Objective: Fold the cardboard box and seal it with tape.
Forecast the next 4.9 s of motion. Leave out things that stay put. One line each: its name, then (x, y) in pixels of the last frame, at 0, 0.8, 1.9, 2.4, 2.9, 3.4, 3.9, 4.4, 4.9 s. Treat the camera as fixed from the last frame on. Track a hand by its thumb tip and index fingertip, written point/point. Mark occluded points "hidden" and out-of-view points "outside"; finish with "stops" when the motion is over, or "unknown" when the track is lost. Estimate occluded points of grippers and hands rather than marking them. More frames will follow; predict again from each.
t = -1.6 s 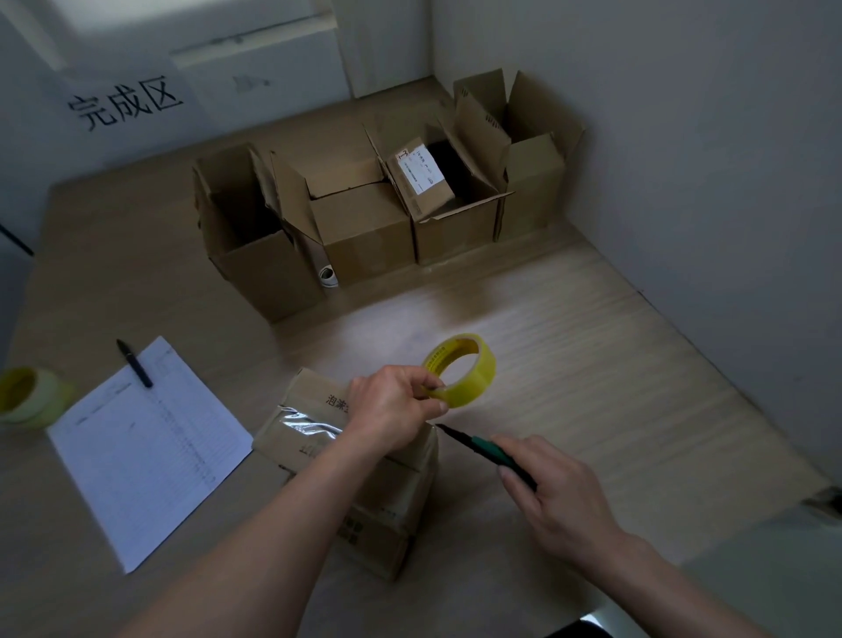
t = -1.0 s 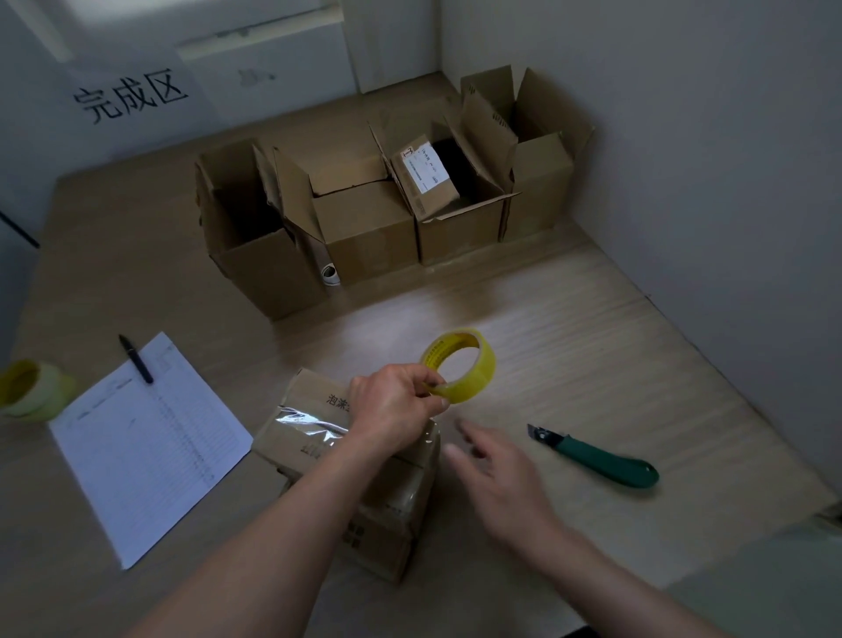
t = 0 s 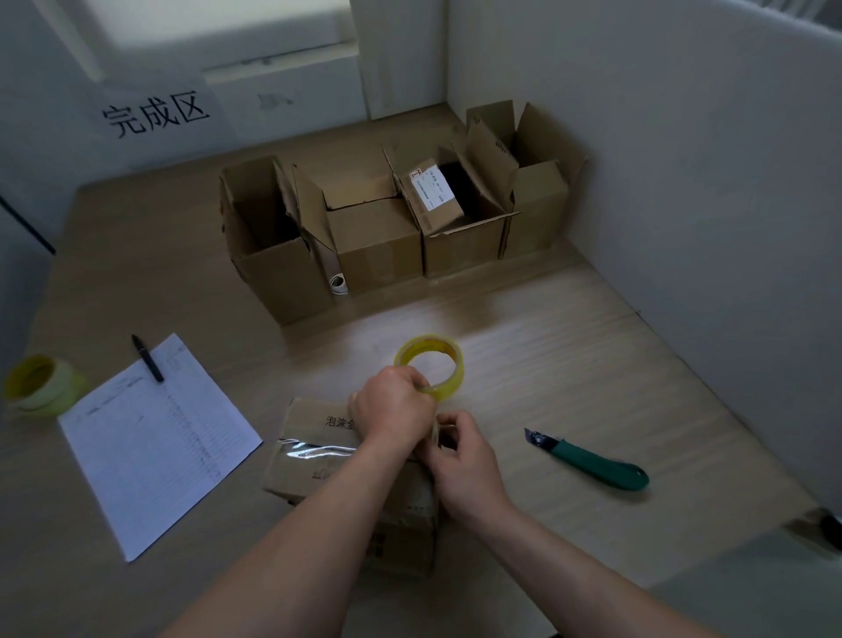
yellow tape roll: (429, 368) (422, 353) (436, 355) (435, 354) (425, 356) (415, 349) (326, 375) (300, 406) (296, 423)
green utility knife: (589, 462) (589, 462) (491, 426) (493, 414) (538, 434) (546, 445) (546, 445) hidden hidden
small cardboard box with printed characters: (358, 480) (356, 491) (362, 492) (362, 492) (360, 495) (355, 494) (367, 500) (392, 443) (392, 434)
left hand: (423, 396)/(429, 386) (426, 394)/(420, 386) (437, 387)/(429, 378) (436, 387)/(429, 381) (427, 389)/(422, 379) (421, 381)/(415, 373) (330, 408)/(325, 401) (318, 430)/(309, 427) (318, 450)/(305, 443)
right hand: (407, 435)/(431, 425) (411, 443)/(423, 430) (492, 438)/(483, 426) (488, 422)/(501, 419) (531, 446)/(533, 420) (421, 412)/(404, 441) (418, 438)/(430, 402) (410, 350)/(425, 313) (378, 392)/(375, 363)

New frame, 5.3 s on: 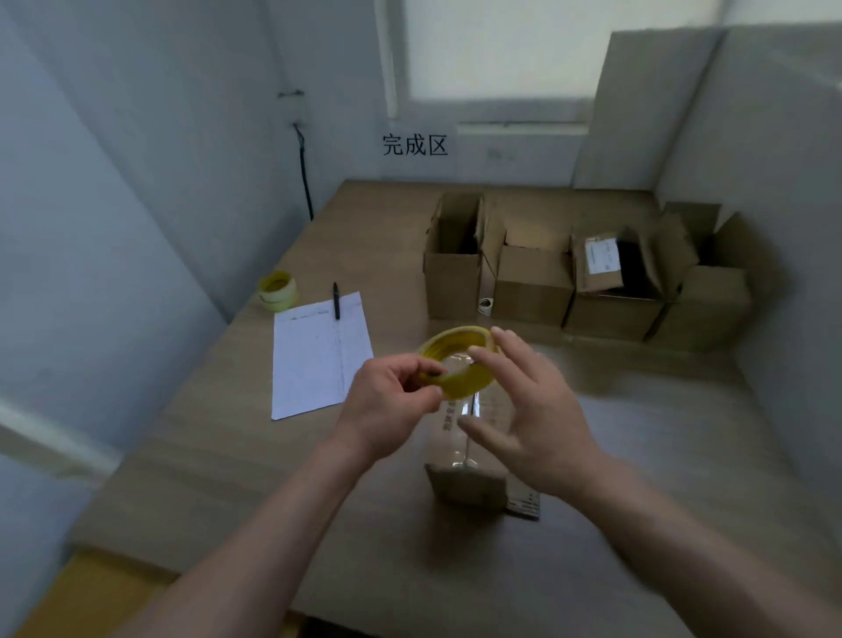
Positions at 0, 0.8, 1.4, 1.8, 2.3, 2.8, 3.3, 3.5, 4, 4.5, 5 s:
yellow tape roll: (458, 362) (515, 578) (523, 606) (515, 569) (537, 487) (532, 483) (527, 478) (530, 476) (533, 474) (520, 448) (545, 446)
small cardboard box with printed characters: (474, 450) (474, 450) (474, 450) (474, 450) (474, 450) (472, 430) (475, 426) (478, 422) (482, 417) (466, 423) (450, 427)
left hand: (439, 392)/(449, 374) (457, 517)/(459, 494) (469, 516)/(457, 539) (424, 492)/(401, 525) (420, 454)/(391, 481) (437, 452)/(412, 479) (478, 473)/(479, 450) (478, 467)/(477, 440) (510, 484)/(504, 419) (519, 481)/(494, 425) (515, 482)/(525, 432)
right hand: (463, 417)/(467, 351) (486, 524)/(495, 535) (479, 542)/(484, 557) (514, 546)/(504, 504) (509, 466)/(513, 440) (510, 469)/(514, 426) (505, 478)/(499, 433) (510, 493)/(503, 446) (508, 483)/(500, 432) (514, 461)/(493, 419) (547, 467)/(549, 455)

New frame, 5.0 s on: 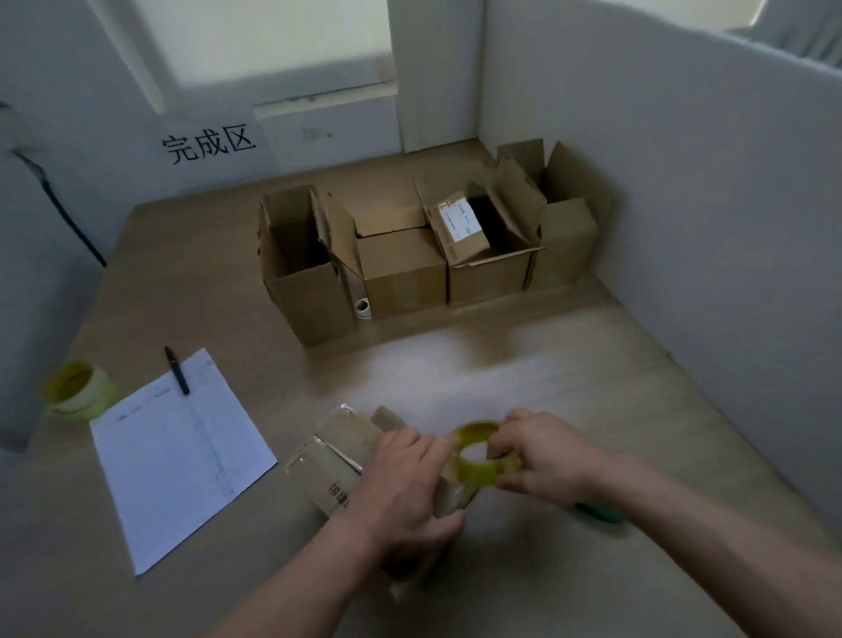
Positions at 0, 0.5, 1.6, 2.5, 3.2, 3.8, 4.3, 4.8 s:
yellow tape roll: (483, 453) (462, 411) (473, 395) (469, 396) (451, 378) (554, 401) (604, 490) (584, 493)
green utility knife: (589, 508) (589, 508) (531, 455) (583, 476) stops
small cardboard box with printed characters: (375, 489) (385, 490) (392, 493) (394, 490) (389, 500) (405, 508) stops
left hand: (468, 515)/(458, 449) (468, 443)/(460, 429) (467, 418)/(457, 408) (460, 414)/(454, 402) (433, 416)/(441, 401) (544, 398)/(557, 366) (621, 482)/(615, 441) (486, 524)/(447, 494)
right hand: (494, 477)/(490, 460) (460, 440)/(454, 415) (531, 467)/(511, 443) (469, 457)/(461, 449) (453, 449)/(457, 455) (554, 431)/(535, 368) (617, 492)/(641, 511) (599, 512)/(643, 533)

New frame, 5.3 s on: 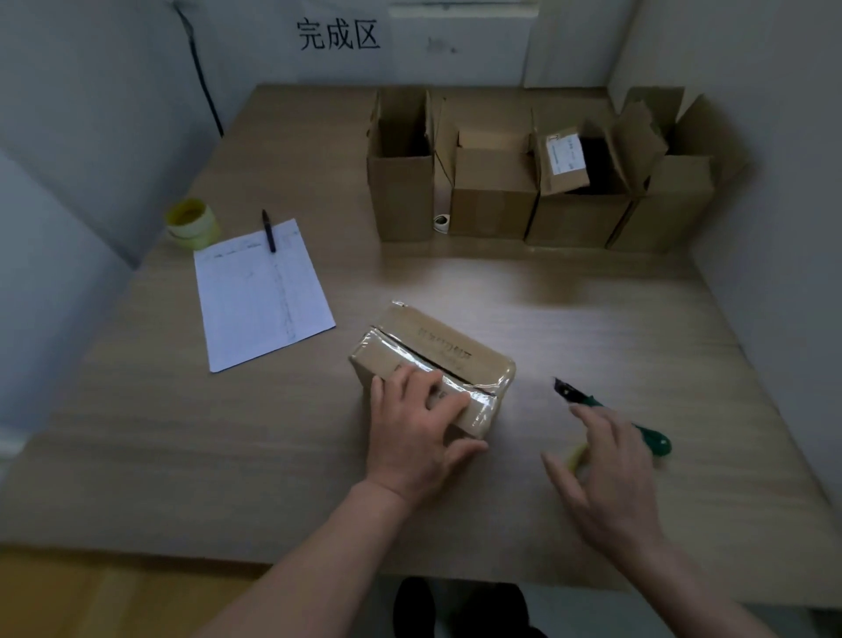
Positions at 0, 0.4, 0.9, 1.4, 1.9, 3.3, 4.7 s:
small cardboard box with printed characters: (432, 375) (424, 365) (416, 354) (438, 348) (437, 342) (639, 232) (752, 261)
left hand: (487, 438)/(459, 401) (459, 416)/(458, 394) (414, 381)/(400, 350) (418, 376)/(403, 328) (421, 349)/(399, 333) (590, 263)/(597, 263) (437, 329)/(420, 320)
right hand: (547, 455)/(571, 410) (464, 383)/(453, 357) (451, 373)/(452, 361) (392, 281)/(414, 296) (447, 317)/(447, 294) (696, 246)/(685, 257) (487, 316)/(483, 279)

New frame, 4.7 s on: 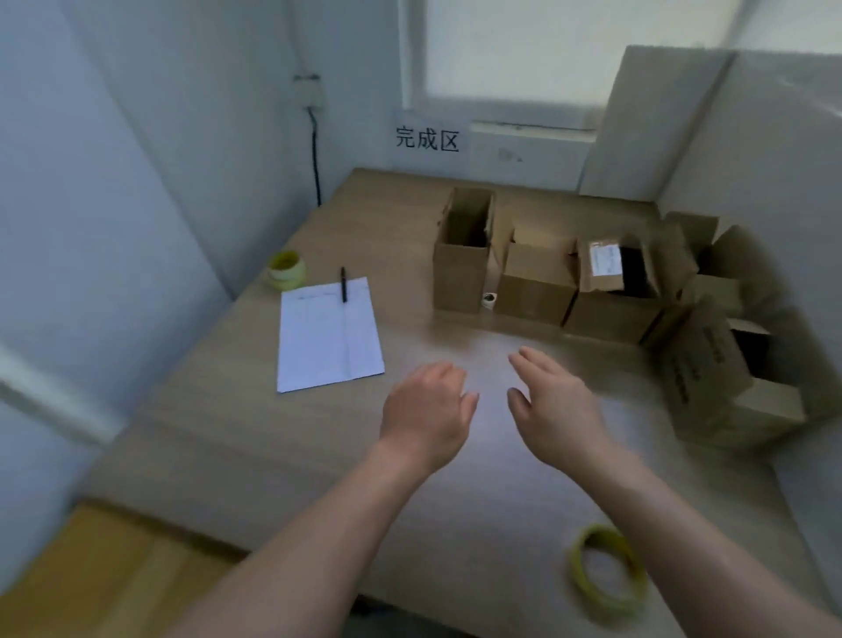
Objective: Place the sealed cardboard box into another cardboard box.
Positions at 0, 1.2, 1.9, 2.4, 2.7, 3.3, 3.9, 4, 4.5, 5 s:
right hand: (515, 384)/(517, 355) outside unknown

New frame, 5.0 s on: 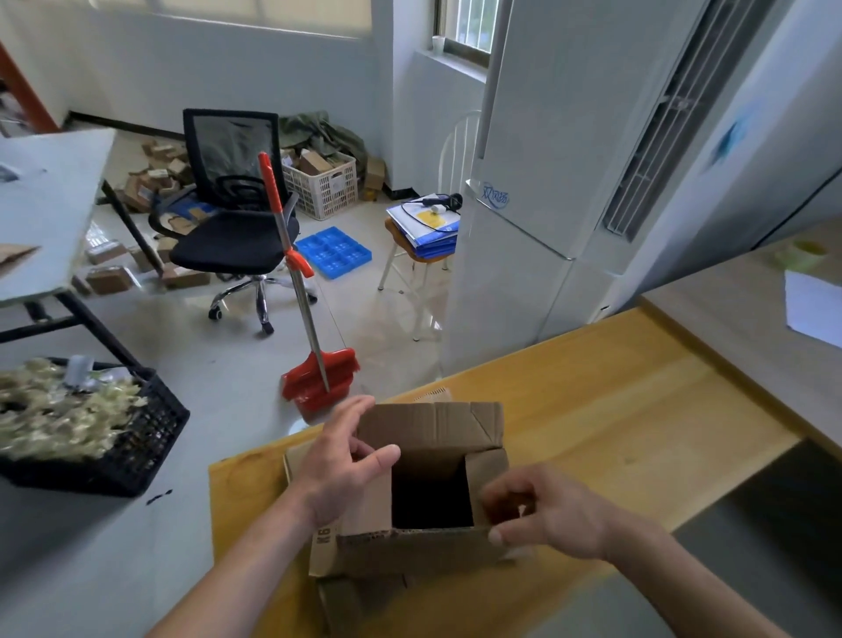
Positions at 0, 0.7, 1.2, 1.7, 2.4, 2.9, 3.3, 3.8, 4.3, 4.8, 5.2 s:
cardboard box with white shipping label: (410, 493) (433, 494) (739, 404) outside outside outside outside outside outside stops
left hand: (399, 444)/(377, 391) (386, 468)/(391, 469) (690, 358)/(698, 362) outside outside outside outside outside outside outside outside
right hand: (487, 529)/(496, 524) (508, 458)/(513, 422) outside outside outside outside outside outside outside outside outside

